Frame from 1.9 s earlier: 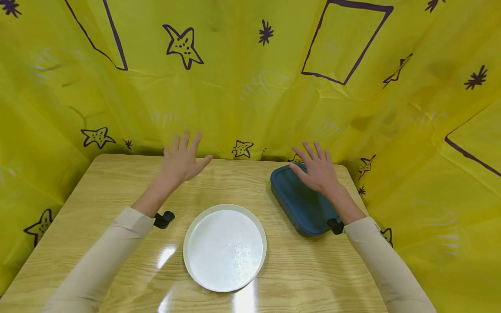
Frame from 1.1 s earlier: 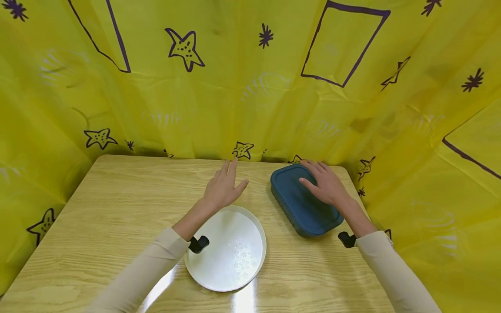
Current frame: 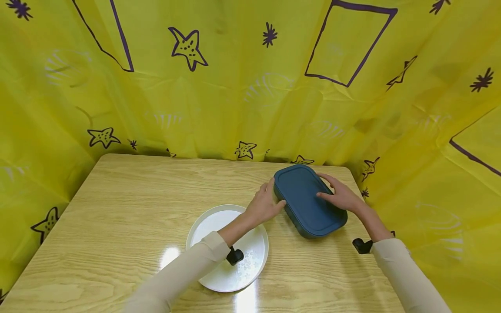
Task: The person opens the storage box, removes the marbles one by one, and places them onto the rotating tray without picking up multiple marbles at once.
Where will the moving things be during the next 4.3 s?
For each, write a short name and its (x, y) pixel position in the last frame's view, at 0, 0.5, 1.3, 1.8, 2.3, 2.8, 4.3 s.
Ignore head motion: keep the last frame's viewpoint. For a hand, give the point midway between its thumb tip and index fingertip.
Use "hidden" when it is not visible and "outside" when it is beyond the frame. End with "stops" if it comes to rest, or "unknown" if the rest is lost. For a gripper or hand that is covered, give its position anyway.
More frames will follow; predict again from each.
dark blue storage box: (308, 206) (309, 206) (308, 208) (308, 208) (307, 209) (305, 209) (308, 235)
dark blue box lid: (311, 201) (310, 200) (309, 202) (309, 203) (308, 204) (306, 204) (308, 231)
left hand: (282, 189) (292, 195) (294, 198) (293, 197) (293, 200) (289, 199) (291, 224)
right hand: (321, 184) (322, 188) (320, 193) (320, 195) unknown

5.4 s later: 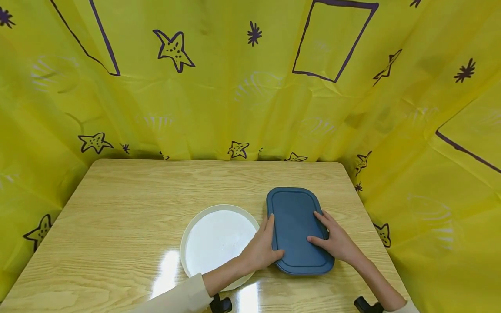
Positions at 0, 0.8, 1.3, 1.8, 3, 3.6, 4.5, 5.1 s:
dark blue box lid: (299, 230) (299, 230) (299, 230) (299, 230) (299, 230) (300, 229) (310, 221) (351, 204)
left hand: (282, 232) (282, 252) (281, 252) (282, 253) stops
right hand: (315, 225) (315, 230) (294, 251) (293, 262) (293, 261) (299, 260) (310, 241) (367, 223)

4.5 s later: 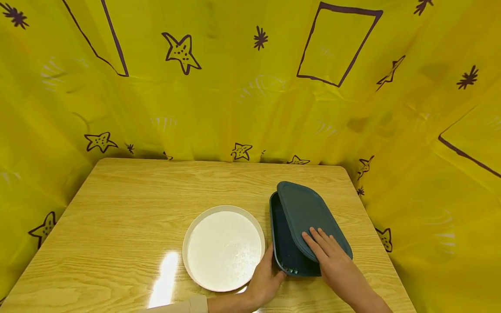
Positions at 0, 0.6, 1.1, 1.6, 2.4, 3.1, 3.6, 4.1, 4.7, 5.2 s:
dark blue box lid: (313, 223) (354, 207) (364, 214) (361, 227) (357, 235) (354, 237) stops
right hand: (313, 243) (369, 226) (391, 227) (393, 244) (386, 256) (378, 270) (382, 271) (391, 270) (367, 253) (352, 246)

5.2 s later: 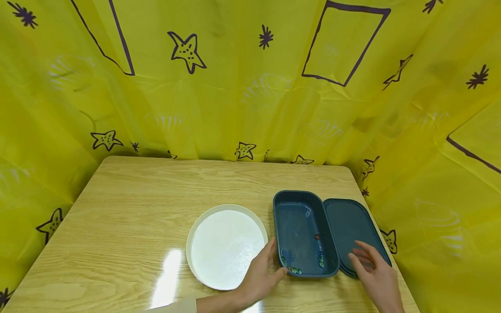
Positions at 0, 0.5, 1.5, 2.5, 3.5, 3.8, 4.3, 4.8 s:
left hand: (285, 251) (280, 250) (251, 248) (224, 285) (219, 288) stops
right hand: (356, 247) (347, 245) (329, 243) (308, 244) (289, 255) (287, 259) (286, 262) (286, 263)

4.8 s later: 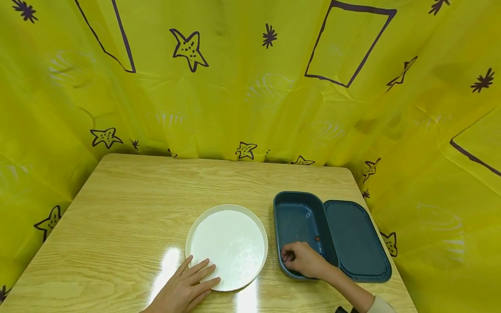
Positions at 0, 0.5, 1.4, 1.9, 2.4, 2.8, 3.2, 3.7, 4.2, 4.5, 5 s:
light green glass marble: hidden (285, 255) (260, 226) (236, 232) (230, 236) (226, 242) (225, 244) stops
right hand: (286, 265) (287, 256) (262, 228) (239, 236) (233, 239) (230, 244) (229, 246) (230, 245) (229, 246) (229, 247) (230, 241)

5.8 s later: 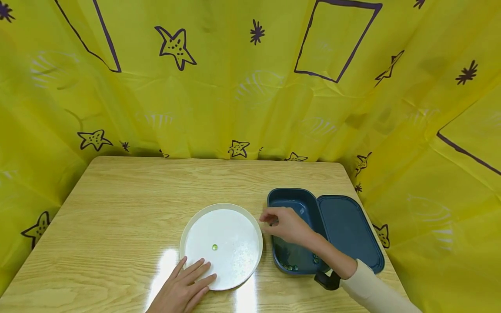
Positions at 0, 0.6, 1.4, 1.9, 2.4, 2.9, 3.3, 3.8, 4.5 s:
green glass marble: hidden hidden hidden hidden hidden (277, 237) (264, 225) (241, 221) (224, 230)
right hand: (265, 227) (281, 253) (285, 265) (286, 265) (284, 260) (280, 238) (266, 228) (243, 223) (228, 232)

